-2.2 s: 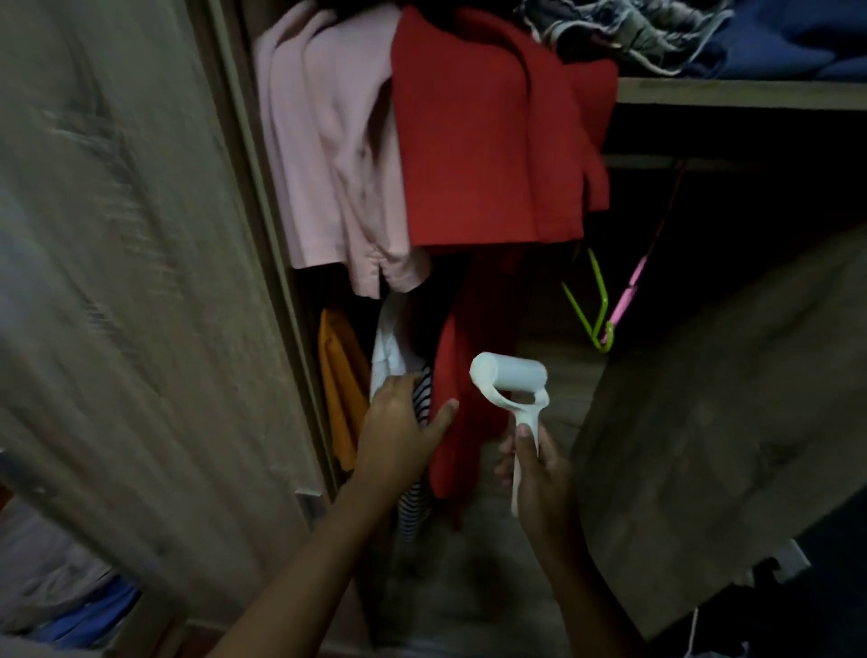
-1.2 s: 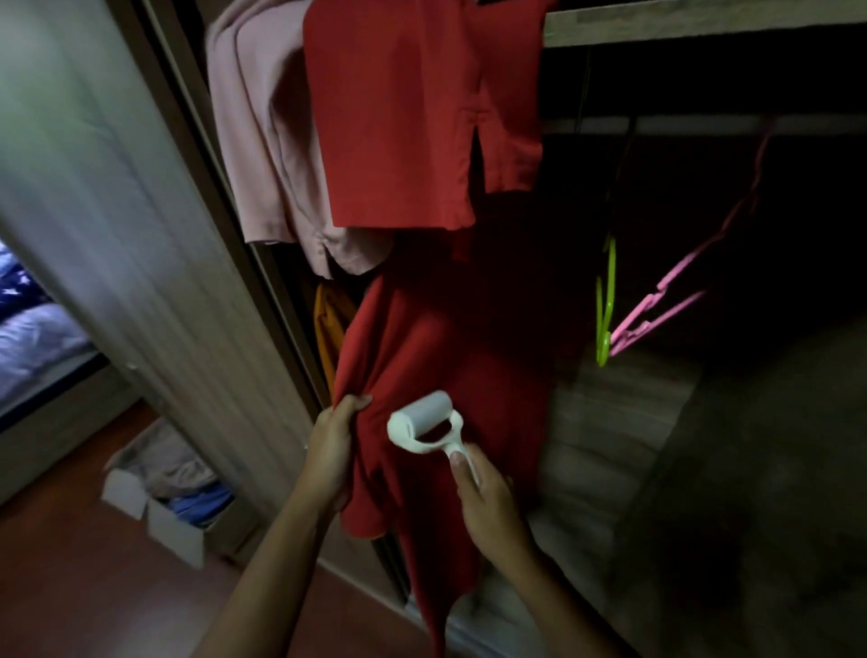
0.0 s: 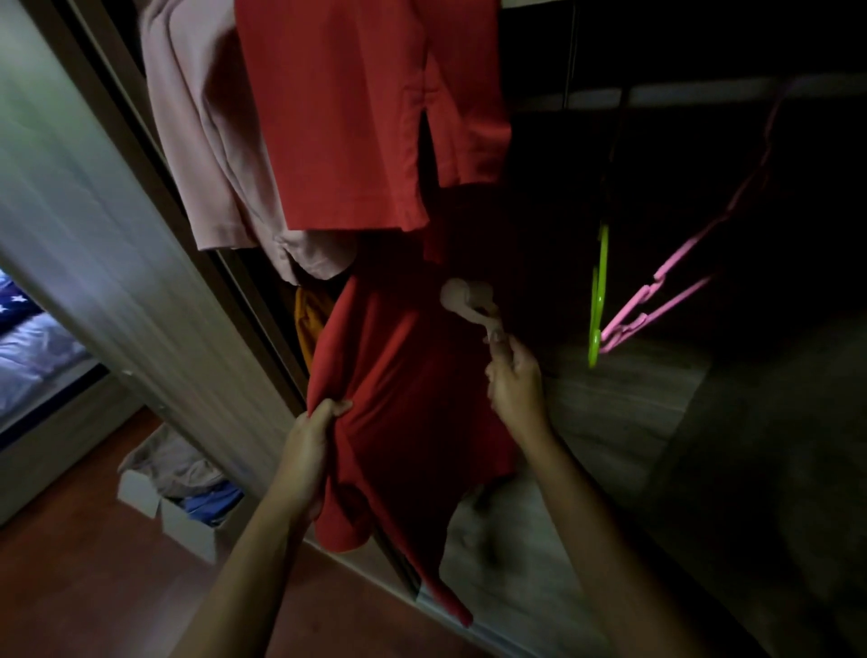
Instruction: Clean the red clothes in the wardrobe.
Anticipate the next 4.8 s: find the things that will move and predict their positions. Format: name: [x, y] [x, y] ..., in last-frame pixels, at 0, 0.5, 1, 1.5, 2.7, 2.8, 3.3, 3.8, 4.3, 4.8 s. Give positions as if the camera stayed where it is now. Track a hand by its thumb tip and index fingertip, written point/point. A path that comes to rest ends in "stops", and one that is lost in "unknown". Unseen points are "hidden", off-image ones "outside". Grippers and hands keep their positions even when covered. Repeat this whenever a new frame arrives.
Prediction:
white lint roller: [473, 304] [468, 363] [465, 434] [449, 350] [441, 491] [445, 476] [465, 366] [467, 400] [466, 335] [462, 313]
plain red shirt: [410, 387] [408, 386] [414, 383] [414, 386] [417, 384] [416, 383] [412, 386] [418, 385] [430, 396] [434, 400]
left hand: [353, 404]/[371, 399] [348, 404]/[364, 396] [352, 403]/[366, 397] [355, 402]/[370, 392] [342, 403]/[357, 397] [341, 404]/[357, 398] [343, 407]/[358, 402] [351, 410]/[367, 407] [368, 412]/[381, 407] [392, 416]/[406, 418]
right hand: [496, 335]/[483, 336] [484, 385]/[485, 409] [485, 447]/[484, 454] [484, 383]/[471, 378] [457, 493]/[458, 491] [462, 476]/[463, 477] [484, 388]/[476, 393] [485, 413]/[486, 434] [492, 360]/[480, 374] [495, 347]/[481, 364]

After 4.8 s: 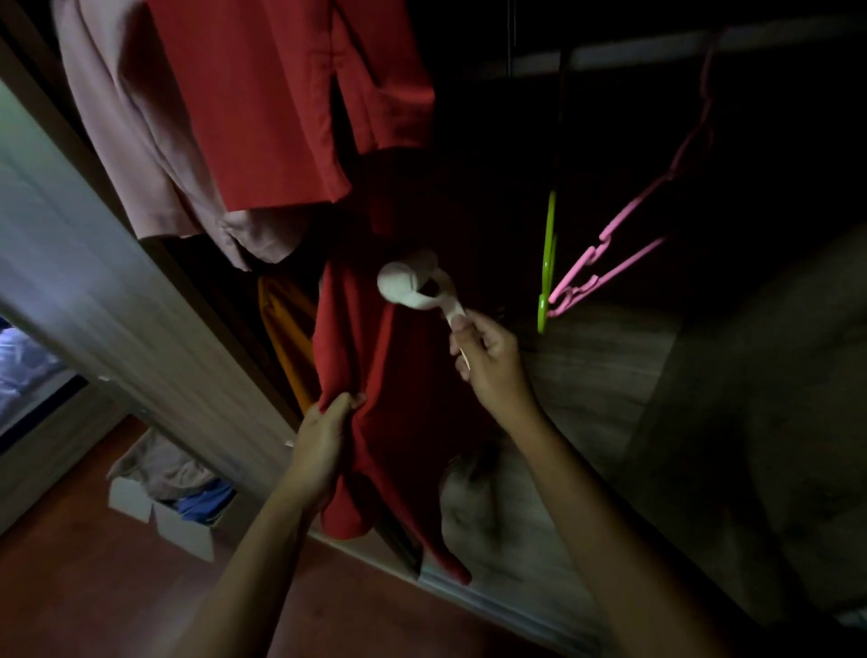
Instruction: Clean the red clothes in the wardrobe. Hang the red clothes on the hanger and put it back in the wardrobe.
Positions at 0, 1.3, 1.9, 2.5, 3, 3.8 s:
white lint roller: [420, 285] [521, 629] hidden hidden hidden hidden
plain red shirt: [400, 373] [421, 412] hidden hidden hidden hidden
left hand: [361, 393]/[373, 393] [452, 444]/[442, 464] outside unknown
right hand: [458, 318]/[446, 336] outside unknown

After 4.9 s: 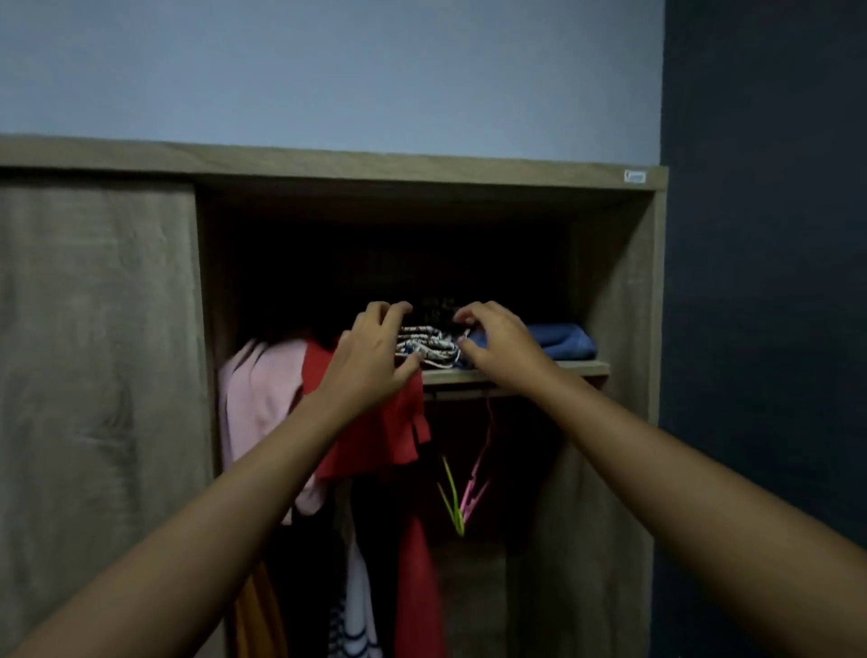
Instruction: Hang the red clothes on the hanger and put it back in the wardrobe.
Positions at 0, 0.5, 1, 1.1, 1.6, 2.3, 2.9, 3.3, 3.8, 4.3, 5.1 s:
red polo shirt with white trim: [373, 427] [373, 427] [373, 427] [373, 427] [373, 427] [373, 427] [373, 427] [368, 414] [423, 468] [422, 459] [393, 488]
folded black-and-white patterned garment: [431, 342] [427, 338] [406, 313] [407, 312] [472, 289] [509, 316] [518, 317] stops
left hand: [420, 357]/[407, 312] [420, 357]/[402, 334] [400, 309]/[382, 295] [404, 311]/[383, 301] [434, 304]/[433, 291] [499, 313]/[491, 309] [399, 336]/[368, 322] [342, 353]/[329, 350] [398, 411]/[395, 415] [359, 333]/[338, 371] [391, 430]/[387, 405]
right hand: [459, 340]/[457, 320] [431, 367]/[425, 318] [422, 325]/[427, 309] [428, 315]/[432, 298] [491, 281]/[488, 268] [519, 310]/[514, 303] [450, 321]/[446, 314] [381, 339]/[383, 344] [364, 359]/[394, 347] [391, 418]/[387, 408] [386, 363]/[393, 359]

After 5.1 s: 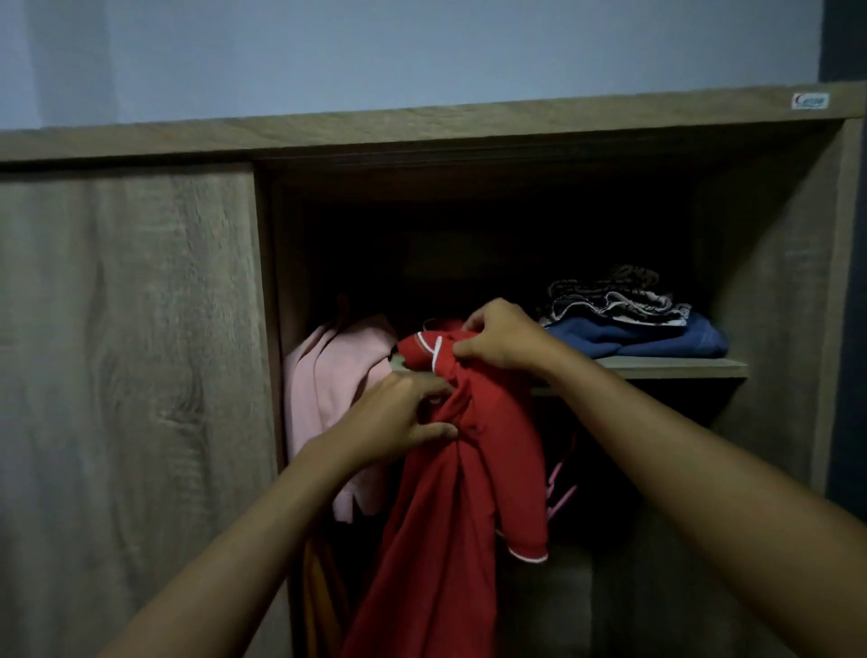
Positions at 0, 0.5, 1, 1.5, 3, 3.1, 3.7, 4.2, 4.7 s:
red polo shirt with white trim: [461, 495] [513, 508] [512, 553] [396, 638] [439, 604] [443, 598] [442, 615] outside outside
green plastic hanger: [529, 502] [529, 502] [529, 502] [529, 502] [529, 502] [527, 483] [534, 463] [555, 532] [566, 609]
left hand: [459, 429]/[454, 400] [406, 372]/[415, 331] [441, 324]/[452, 324] [444, 388]/[446, 392] [441, 425]/[435, 444] [441, 425]/[434, 444] [438, 426]/[429, 450] [438, 443]/[435, 465] [446, 443]/[441, 470]
right hand: [454, 352]/[463, 347] [490, 356]/[482, 355] [479, 394]/[462, 374] [443, 429]/[440, 423] [527, 464]/[543, 464] [532, 472]/[545, 472] [532, 454]/[539, 472] [590, 573]/[601, 608] [595, 632]/outside

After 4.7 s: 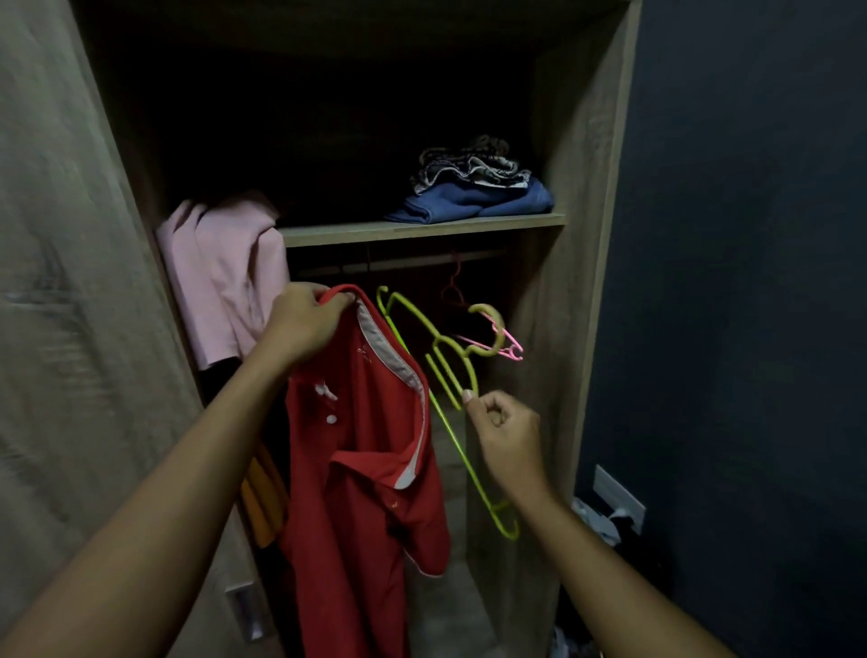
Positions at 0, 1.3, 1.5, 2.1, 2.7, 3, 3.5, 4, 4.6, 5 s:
red polo shirt with white trim: [363, 482] [419, 420] [428, 414] [423, 415] [386, 443] [406, 448] [383, 453] [402, 470] [483, 459] [559, 433]
green plastic hanger: [450, 380] [419, 237] [434, 262] [451, 289] [415, 314] [406, 309] [399, 295] [390, 302] [407, 318] [458, 321]
left hand: [348, 291]/[345, 315] [303, 247]/[321, 210] [275, 284]/[278, 260] [250, 275]/[229, 267] [306, 255]/[281, 274] [298, 226]/[269, 251] [318, 254]/[296, 286] [351, 290]/[315, 314] [350, 295]/[339, 327] [368, 319]/[357, 335]
right hand: [468, 393]/[481, 425] [463, 266]/[466, 285] [474, 278]/[486, 290] [471, 311]/[491, 302] [409, 220]/[411, 232] [396, 211]/[395, 221] [376, 189]/[378, 194] [387, 175]/[376, 179] [462, 270]/[477, 295] [482, 292]/[525, 290]

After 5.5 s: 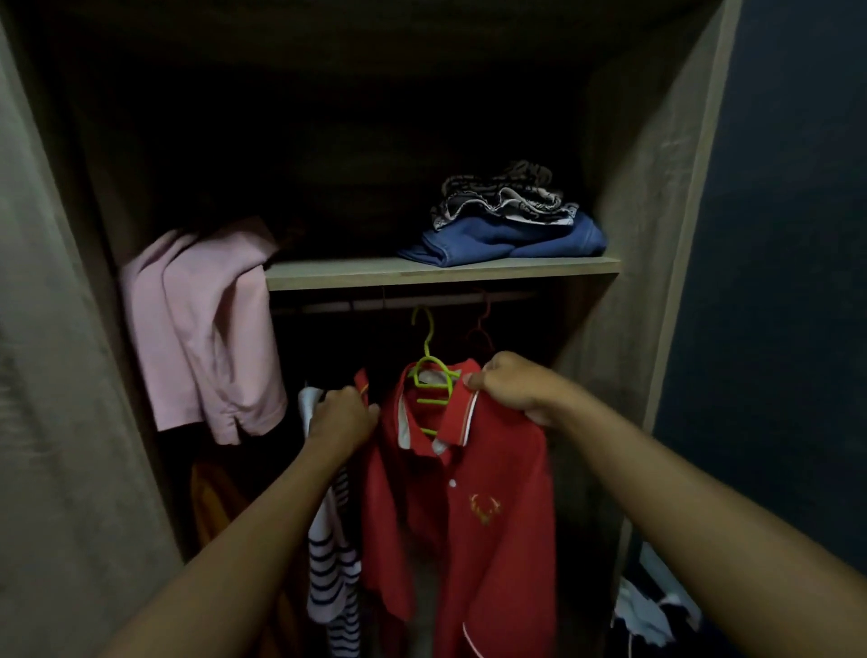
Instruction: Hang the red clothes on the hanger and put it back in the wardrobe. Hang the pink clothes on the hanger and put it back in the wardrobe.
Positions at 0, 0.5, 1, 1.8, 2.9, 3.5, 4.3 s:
plain red shirt: [382, 529] [390, 521] [387, 508] [369, 434] [369, 434] [369, 434] hidden
red polo shirt with white trim: [481, 516] [447, 480] [435, 497] [415, 446] hidden hidden hidden
pink polo shirt: [206, 332] [206, 332] [206, 332] [228, 348] [417, 343] [389, 334] [361, 370]
green plastic hanger: [432, 377] [417, 326] [413, 328] [417, 322] hidden hidden hidden
left hand: [375, 401]/[352, 409] [366, 400]/[344, 408] [374, 396]/[348, 399] [239, 249]/[209, 243] [264, 245]/[251, 216] [238, 169]/[212, 229] [279, 200]/[296, 204]
right hand: [466, 384]/[472, 396] [428, 350]/[435, 368] [410, 381]/[423, 388] [340, 222]/[357, 252] [398, 269]/[373, 245] [405, 321]/[375, 311] [363, 239]/[372, 240]

